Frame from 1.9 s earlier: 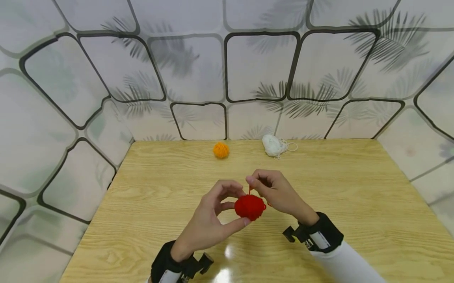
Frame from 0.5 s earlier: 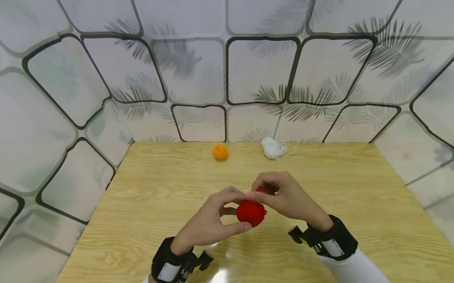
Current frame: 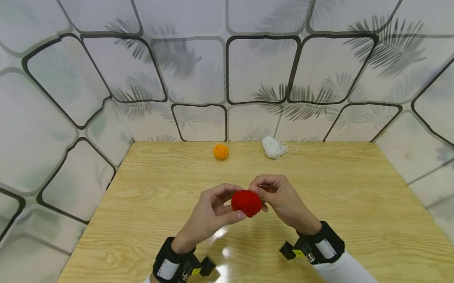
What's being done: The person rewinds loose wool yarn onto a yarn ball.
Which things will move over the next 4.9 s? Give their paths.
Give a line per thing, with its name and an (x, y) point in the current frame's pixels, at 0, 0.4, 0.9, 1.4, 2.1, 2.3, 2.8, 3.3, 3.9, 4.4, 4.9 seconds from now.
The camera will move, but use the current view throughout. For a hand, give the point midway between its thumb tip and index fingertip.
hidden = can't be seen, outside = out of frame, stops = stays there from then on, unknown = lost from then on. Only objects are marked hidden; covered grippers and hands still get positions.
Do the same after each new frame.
red yarn ball: (246, 203) (237, 188) (236, 183) (237, 184) (243, 187) (245, 183) (247, 170) (246, 155) (242, 150) stops
left hand: (248, 202) (240, 185) (241, 184) (243, 184) (242, 182) (243, 180) (246, 171) (245, 158) (242, 156) stops
right hand: (250, 191) (245, 188) (242, 199) (248, 204) (241, 189) (243, 185) (247, 169) (245, 155) (242, 149) (246, 149) (250, 149)

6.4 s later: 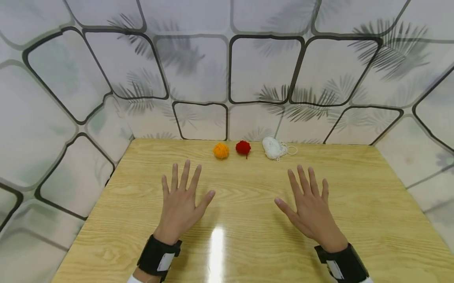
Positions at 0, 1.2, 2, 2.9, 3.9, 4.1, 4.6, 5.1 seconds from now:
white yarn ball with loose strand: (272, 148) (272, 148) (273, 148) (254, 178) (220, 185) (226, 189) (233, 171) (224, 165)
left hand: (207, 178) (236, 162) (275, 150) (256, 176) (221, 181) (225, 184) (242, 173) (230, 164)
right hand: (283, 185) (277, 168) (274, 152) (260, 185) (292, 198) unknown

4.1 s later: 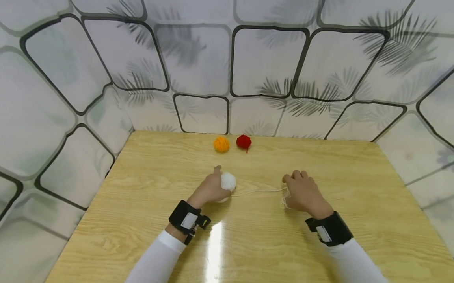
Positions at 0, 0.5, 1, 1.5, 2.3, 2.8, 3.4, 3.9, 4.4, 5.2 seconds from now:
white yarn ball with loose strand: (226, 183) (234, 166) (225, 160) (207, 157) (219, 183) stops
left hand: (226, 178) (243, 168) (231, 158) (212, 157) (219, 183) (229, 176) (254, 182) (254, 173) (256, 187) (257, 180)

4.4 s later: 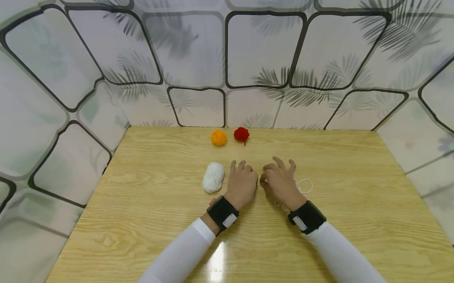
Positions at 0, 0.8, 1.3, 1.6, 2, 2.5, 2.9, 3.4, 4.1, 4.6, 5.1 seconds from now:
left hand: (254, 181) (255, 173) (225, 162) (218, 162) (268, 166) (241, 154) (195, 137) (174, 135) (263, 148) (264, 160) (251, 159)
right hand: (262, 183) (255, 175) (292, 161) (308, 162) (266, 172) (290, 157) (362, 139) (390, 141) (293, 148) (289, 159) (307, 167)

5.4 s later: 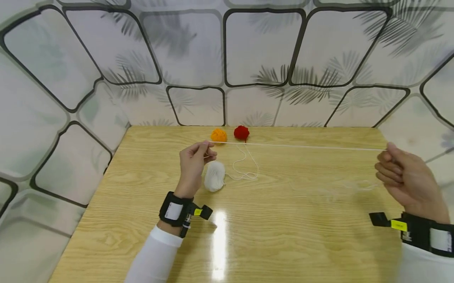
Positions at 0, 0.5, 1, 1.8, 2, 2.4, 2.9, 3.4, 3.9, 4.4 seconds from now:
left hand: (212, 144) (238, 153) (281, 184) (229, 179) (247, 185) (267, 176) (219, 160) (204, 155) (189, 156) (181, 155)
right hand: (386, 154) (382, 149) (282, 183) (420, 147) (376, 146) (279, 170) (341, 151) (331, 163) (338, 165) (339, 170)

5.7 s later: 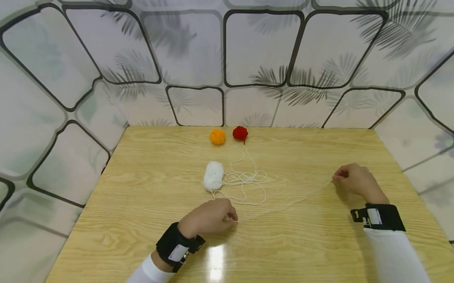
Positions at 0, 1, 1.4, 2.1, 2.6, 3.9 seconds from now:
white yarn ball with loose strand: (214, 176) (214, 176) (214, 176) (213, 174) (207, 167) (218, 157)
left hand: (236, 220) (225, 156) (222, 161) (216, 161) (207, 158) (217, 144)
right hand: (332, 177) (248, 163) (258, 165) (227, 169) (222, 172) (248, 169)

